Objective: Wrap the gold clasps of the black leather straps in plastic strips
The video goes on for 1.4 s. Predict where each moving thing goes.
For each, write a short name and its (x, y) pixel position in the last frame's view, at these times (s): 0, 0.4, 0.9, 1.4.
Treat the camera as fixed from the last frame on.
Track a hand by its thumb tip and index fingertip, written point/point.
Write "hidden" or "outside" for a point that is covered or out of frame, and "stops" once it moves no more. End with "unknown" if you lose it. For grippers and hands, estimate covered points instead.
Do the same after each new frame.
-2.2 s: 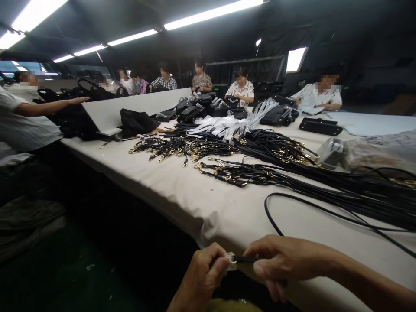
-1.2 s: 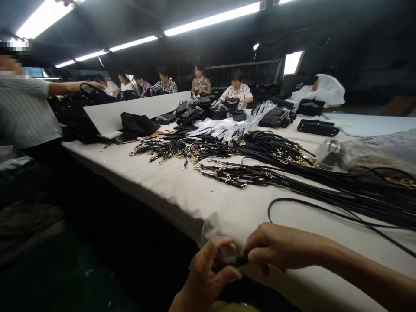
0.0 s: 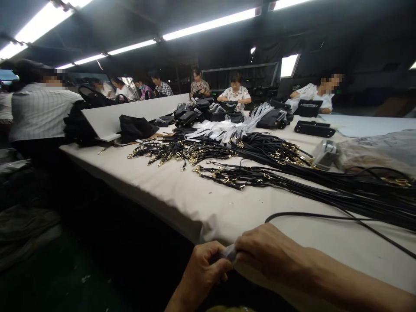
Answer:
black leather strap with gold clasps: (276, 215) (292, 217) (298, 241) (343, 261)
translucent plastic sleeve: (229, 254) (219, 253) (230, 261) (237, 254)
left hand: (230, 262)/(229, 267) (220, 260)/(221, 262) (229, 279)/(237, 276) (236, 264)/(241, 248)
right hand: (246, 257)/(245, 261) (263, 257)/(261, 264) (249, 267)/(248, 274) (240, 257)/(237, 251)

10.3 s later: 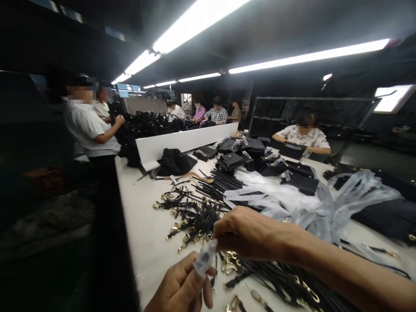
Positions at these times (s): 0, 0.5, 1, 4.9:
black leather strap with gold clasps: (211, 247) (225, 200) (215, 200) hidden
translucent plastic sleeve: (204, 259) (185, 242) (207, 208) hidden
left hand: (199, 259)/(210, 270) outside/(175, 301) (156, 225)/(176, 238) (224, 230)/(215, 218)
right hand: (216, 250)/(225, 254) (268, 171)/(282, 172) (205, 203)/(228, 200) (311, 263)/(304, 254)

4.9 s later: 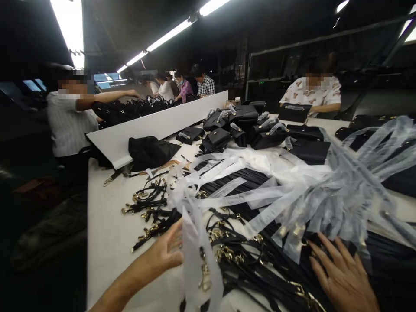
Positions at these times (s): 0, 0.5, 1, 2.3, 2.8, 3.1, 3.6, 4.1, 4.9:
translucent plastic sleeve: (194, 251) (160, 282) outside hidden hidden hidden hidden hidden hidden
tangle of plastic strips: (185, 192) (198, 214) (198, 214) hidden hidden hidden hidden hidden hidden
left hand: (178, 254)/(183, 222) (122, 309)/(132, 285) outside unknown
right hand: (318, 263)/(308, 249) (326, 277)/(320, 257) unknown

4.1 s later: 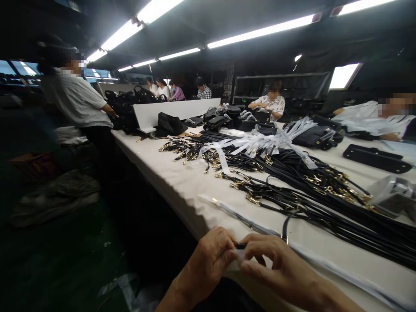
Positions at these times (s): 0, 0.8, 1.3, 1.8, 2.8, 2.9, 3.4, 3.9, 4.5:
black leather strap with gold clasps: (286, 225) (287, 226) (279, 228) (279, 227) (311, 259) (312, 264) (318, 258) (334, 269) (336, 276)
translucent plastic sleeve: (239, 257) (202, 267) (202, 282) (201, 268) (179, 293) (186, 291) (209, 289) (206, 284) (208, 292)
left hand: (236, 253)/(235, 262) (197, 259)/(199, 272) (201, 270)/(209, 274) (209, 268)/(210, 270) outside/(234, 265) outside/(231, 263) (208, 281)/(201, 295) (202, 276)/(197, 289) (206, 284)/(203, 296)
right hand: (241, 265)/(245, 273) (238, 268)/(248, 283) (229, 266)/(244, 277) (233, 263)/(239, 272) (232, 297)/outside (233, 296)/outside (268, 309)/(261, 295) (263, 293)/(264, 303) (257, 288)/(266, 300)

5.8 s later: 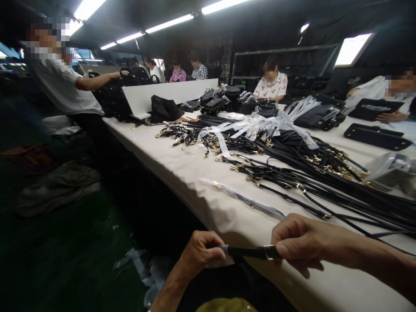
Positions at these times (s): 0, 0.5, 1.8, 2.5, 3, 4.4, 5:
black leather strap with gold clasps: (266, 252) (255, 258) (264, 255) (257, 248) (248, 246) (267, 142) (96, 71)
translucent plastic sleeve: (222, 256) (222, 282) (230, 260) (243, 253) (242, 248) (205, 227) (122, 177)
left hand: (224, 256)/(225, 254) (239, 269)/(241, 267) (228, 255)/(232, 265) (240, 246)/(248, 259) (243, 253)/(244, 246) (233, 176)/(233, 187) (107, 39)/(107, 61)
right hand: (276, 252)/(281, 269) (264, 259)/(270, 268) (274, 258)/(270, 265) (264, 250)/(267, 253) (250, 247)/(255, 250) (408, 71)/(389, 92) outside

